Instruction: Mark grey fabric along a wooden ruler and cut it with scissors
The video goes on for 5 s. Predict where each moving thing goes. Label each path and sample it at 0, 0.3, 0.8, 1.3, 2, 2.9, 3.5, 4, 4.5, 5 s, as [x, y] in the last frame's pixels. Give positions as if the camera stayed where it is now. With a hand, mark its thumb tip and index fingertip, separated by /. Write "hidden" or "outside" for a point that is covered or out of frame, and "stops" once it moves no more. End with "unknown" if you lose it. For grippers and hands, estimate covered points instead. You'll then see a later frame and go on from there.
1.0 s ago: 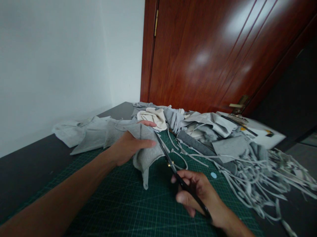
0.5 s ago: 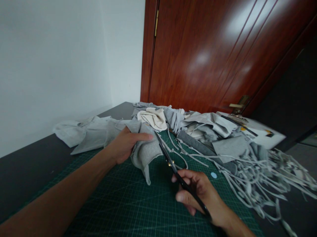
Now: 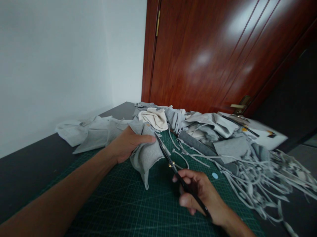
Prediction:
grey fabric piece: [146, 151] [147, 153] [146, 153] [148, 148] [150, 151] [151, 155] [151, 155] [150, 156] [152, 154] [152, 154]
left hand: [159, 140]/[159, 128] [160, 143]/[159, 127] [162, 143]/[160, 130] [160, 135]/[158, 129] [158, 137]/[153, 128] [161, 144]/[155, 126] [161, 146]/[157, 128] [161, 146]/[157, 128] [158, 133]/[156, 132] [161, 133]/[158, 129]
right hand: [176, 203]/[173, 185] [176, 204]/[172, 184] [173, 204]/[173, 186] [173, 204]/[175, 184] [174, 202]/[174, 182] [182, 208]/[172, 184] [184, 208]/[172, 183] [176, 206]/[173, 185] [175, 200]/[174, 181] [183, 202]/[174, 182]

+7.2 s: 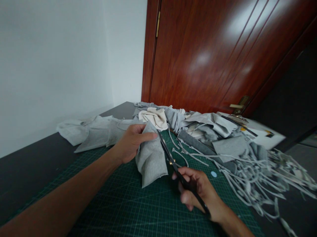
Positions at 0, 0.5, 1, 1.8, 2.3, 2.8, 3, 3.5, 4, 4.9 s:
grey fabric piece: [151, 156] [152, 157] [151, 157] [151, 160] [151, 162] [152, 162] [151, 161] [150, 166] stops
left hand: [161, 137]/[159, 135] [161, 133]/[160, 135] [159, 135]/[156, 139] [161, 142]/[158, 143] [161, 144]/[159, 144] [161, 143]/[159, 143] [161, 139]/[158, 141] [163, 145]/[157, 148] [165, 148]/[161, 150] [161, 138]/[157, 145]
right hand: [179, 201]/[172, 183] [180, 199]/[173, 182] [179, 201]/[171, 181] [179, 202]/[171, 181] [177, 198]/[173, 184] [173, 197]/[172, 184] [172, 197]/[172, 183] [177, 201]/[172, 182] [174, 199]/[171, 182] [180, 203]/[172, 183]

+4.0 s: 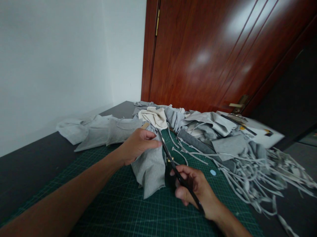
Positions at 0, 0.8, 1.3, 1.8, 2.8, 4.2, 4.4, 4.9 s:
black tailor's scissors: [175, 170] [175, 171] [175, 170] [175, 169] [195, 152] [204, 149] [204, 149] [202, 150]
grey fabric piece: [150, 166] [150, 165] [150, 165] [153, 170] [158, 181] [157, 164] [158, 165] [162, 166]
left hand: [164, 147]/[160, 149] [160, 137]/[157, 144] [160, 138]/[158, 144] unknown
right hand: [173, 196]/[170, 180] [178, 200]/[171, 181] [176, 195]/[170, 180] [168, 196]/[171, 181] [180, 164]/[186, 155] [192, 155]/[196, 151] [193, 154]/[196, 152] [191, 153]/[194, 152]

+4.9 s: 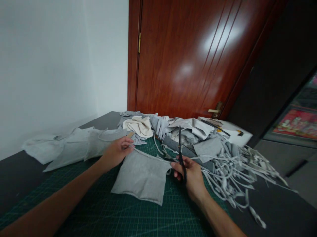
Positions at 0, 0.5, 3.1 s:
black tailor's scissors: [181, 156] [180, 153] [157, 172]
left hand: [137, 149]/[135, 143] [191, 210]/[187, 214] unknown
right hand: [170, 160]/[175, 159] [169, 158]/[174, 157] [150, 201]/[152, 185]

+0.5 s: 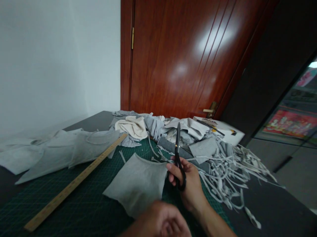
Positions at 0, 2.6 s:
black tailor's scissors: [177, 157] [153, 179]
right hand: [166, 163]/[171, 161] [144, 215]/[148, 194]

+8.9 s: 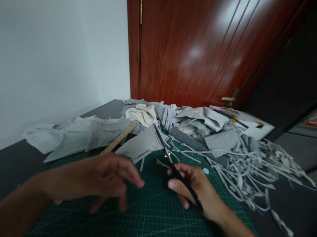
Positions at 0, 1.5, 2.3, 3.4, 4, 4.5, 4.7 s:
black tailor's scissors: [174, 170] [175, 182] [176, 182] [176, 154] [177, 154] [188, 142] [187, 128]
grey fabric piece: [141, 145] [128, 163] [110, 175] [138, 192] [158, 191] [175, 180] [170, 164]
right hand: [164, 186]/[167, 179] [184, 223]/[173, 195] [188, 222]/[175, 196] [164, 169]/[169, 159] [163, 176]/[171, 160] [178, 162]/[183, 148] [177, 146]/[182, 135]

